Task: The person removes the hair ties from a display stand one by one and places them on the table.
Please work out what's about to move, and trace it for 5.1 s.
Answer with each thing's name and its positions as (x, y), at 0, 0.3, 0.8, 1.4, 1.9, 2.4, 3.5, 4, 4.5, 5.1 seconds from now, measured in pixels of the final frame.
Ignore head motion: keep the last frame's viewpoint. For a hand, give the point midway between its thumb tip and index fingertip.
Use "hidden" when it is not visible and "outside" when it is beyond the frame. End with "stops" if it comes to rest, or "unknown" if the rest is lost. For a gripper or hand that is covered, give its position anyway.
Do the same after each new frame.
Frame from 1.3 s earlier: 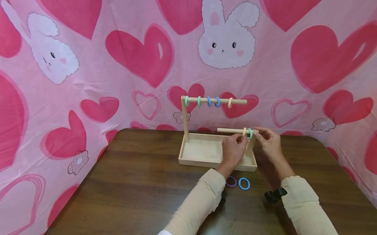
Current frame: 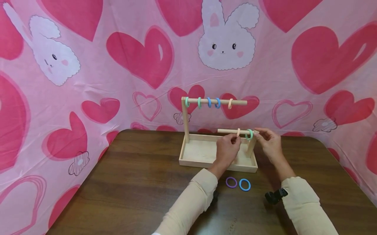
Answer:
peach hair tie: (239, 133) (237, 133) (235, 133) (229, 133) (224, 133) (221, 132) (212, 135) (213, 139) (213, 143) (217, 154)
left hand: (241, 137) (239, 137) (236, 138) (231, 138) (226, 137) (222, 136) (214, 138) (215, 143) (214, 148) (217, 159)

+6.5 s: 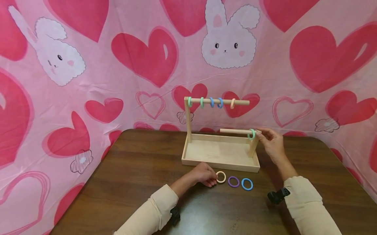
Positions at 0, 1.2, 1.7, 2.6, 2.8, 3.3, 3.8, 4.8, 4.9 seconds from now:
left hand: (219, 182) (216, 182) (215, 180) (224, 163) (227, 157) (234, 150) (238, 145) (244, 141) (246, 141)

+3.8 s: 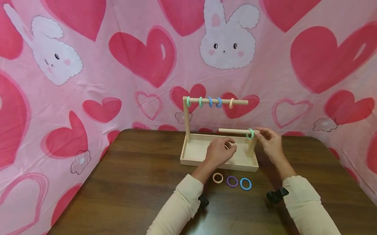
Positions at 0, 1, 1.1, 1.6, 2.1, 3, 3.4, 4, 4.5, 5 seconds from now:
left hand: (236, 145) (243, 141) (244, 141) (251, 140) (253, 139) (252, 140) (251, 140) (249, 140) (246, 140) (243, 140)

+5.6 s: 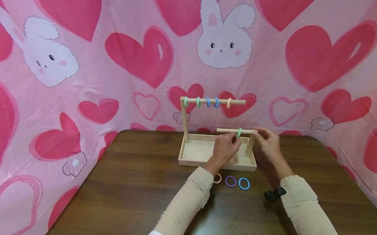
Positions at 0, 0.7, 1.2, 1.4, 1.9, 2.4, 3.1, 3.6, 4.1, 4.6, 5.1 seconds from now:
mint green hair tie: (239, 133) (234, 132) (232, 132) (228, 132) (224, 132) (220, 131) (214, 132) (209, 134) (205, 139) (202, 144) (199, 153)
left hand: (239, 140) (233, 139) (230, 139) (229, 138) (225, 137) (221, 136) (215, 138) (211, 140) (205, 144) (203, 148) (199, 158)

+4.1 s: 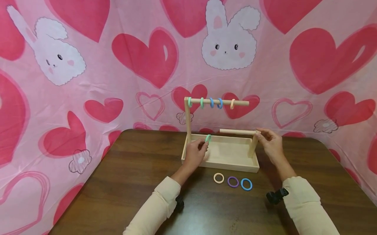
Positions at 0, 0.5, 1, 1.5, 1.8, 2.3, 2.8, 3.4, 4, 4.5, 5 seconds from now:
mint green hair tie: (208, 139) (205, 144) (202, 153) (200, 162) (201, 167) (202, 171) (203, 174) stops
left hand: (208, 144) (206, 148) (202, 158) (199, 166) (199, 171) (201, 176) (202, 178) (200, 178) (198, 177) (200, 159) (198, 137)

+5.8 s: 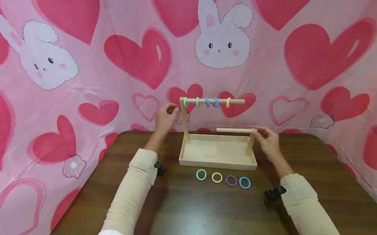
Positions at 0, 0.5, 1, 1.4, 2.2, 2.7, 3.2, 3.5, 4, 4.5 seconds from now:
left hand: (177, 107) (182, 96) stops
right hand: (254, 130) (255, 130) (254, 129) (254, 129) (254, 129) (255, 129) (255, 128) (251, 124) (239, 115) (231, 109)

